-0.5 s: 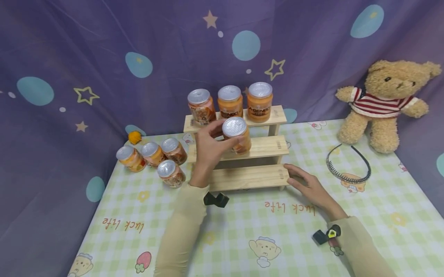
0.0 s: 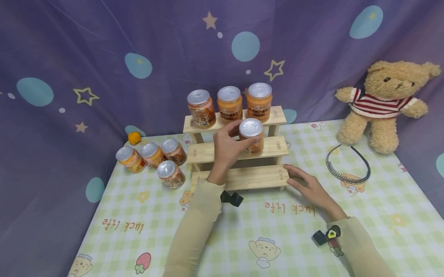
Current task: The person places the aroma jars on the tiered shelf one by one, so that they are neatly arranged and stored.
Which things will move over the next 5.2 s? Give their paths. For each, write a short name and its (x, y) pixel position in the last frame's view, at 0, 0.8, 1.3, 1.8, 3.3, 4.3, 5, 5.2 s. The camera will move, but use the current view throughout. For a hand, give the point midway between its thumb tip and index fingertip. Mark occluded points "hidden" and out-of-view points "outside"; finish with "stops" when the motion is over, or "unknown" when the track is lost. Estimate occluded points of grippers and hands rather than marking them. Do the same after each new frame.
orange aroma jar with silver lid: (251, 136) (265, 136) stops
left hand: (248, 130) (264, 130) (263, 130) (256, 130) (162, 154) (162, 171) stops

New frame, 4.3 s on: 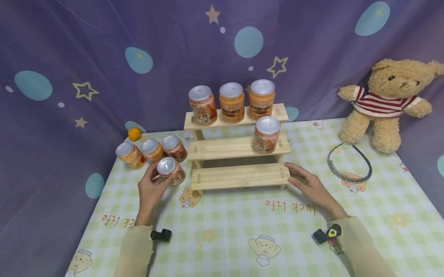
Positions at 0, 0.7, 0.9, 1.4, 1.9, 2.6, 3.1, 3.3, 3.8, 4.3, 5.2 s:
orange aroma jar with silver lid: (171, 171) (171, 171) (171, 172) (167, 170) (164, 165) (167, 154) (187, 144) (196, 141) (219, 139) (232, 138) (236, 136)
left hand: (162, 168) (162, 167) (162, 167) (158, 166) (154, 161) (156, 149) (177, 138) (187, 136) (213, 132) (227, 131) (231, 129)

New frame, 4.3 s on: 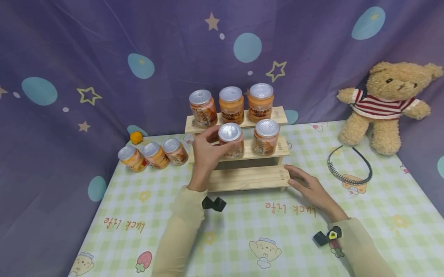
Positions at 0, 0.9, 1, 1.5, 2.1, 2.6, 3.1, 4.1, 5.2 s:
left hand: (227, 134) (231, 132) (231, 132) (224, 133) (185, 137) (147, 144) (120, 146) (122, 154) (119, 154)

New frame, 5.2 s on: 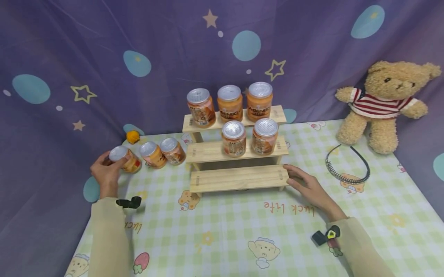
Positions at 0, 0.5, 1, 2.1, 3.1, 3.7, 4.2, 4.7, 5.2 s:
orange aroma jar with silver lid: (126, 159) (116, 154) (116, 145) (158, 139) (199, 143) (203, 142) stops
left hand: (116, 154) (106, 149) (107, 139) (151, 133) (193, 136) (197, 134) (190, 133) (158, 129) (139, 135)

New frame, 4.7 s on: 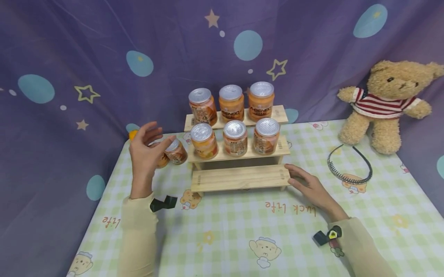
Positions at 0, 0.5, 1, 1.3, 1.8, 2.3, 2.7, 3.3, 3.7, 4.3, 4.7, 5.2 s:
orange aroma jar with silver lid: (160, 158) (160, 158) (160, 158) (160, 158) (155, 154) (155, 154) (151, 156) (143, 153) (146, 152) (169, 159) (199, 165) (231, 169)
left hand: (160, 129) (141, 135) (140, 144) (143, 147) (147, 149) (146, 149) (141, 150) (134, 147) (136, 147) (159, 154) (191, 160) (227, 165)

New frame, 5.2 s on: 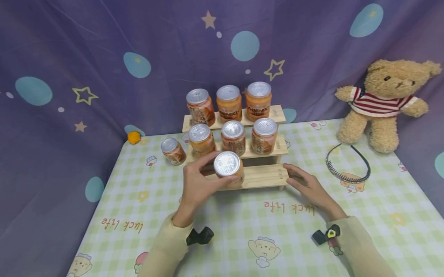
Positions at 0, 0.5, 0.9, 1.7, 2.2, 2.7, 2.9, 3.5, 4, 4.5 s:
orange aroma jar with silver lid: (229, 169) (250, 171) stops
left hand: (225, 165) (247, 168) (252, 168) (249, 166) (241, 165) (203, 161) (179, 154) (154, 142) (159, 142) (163, 145)

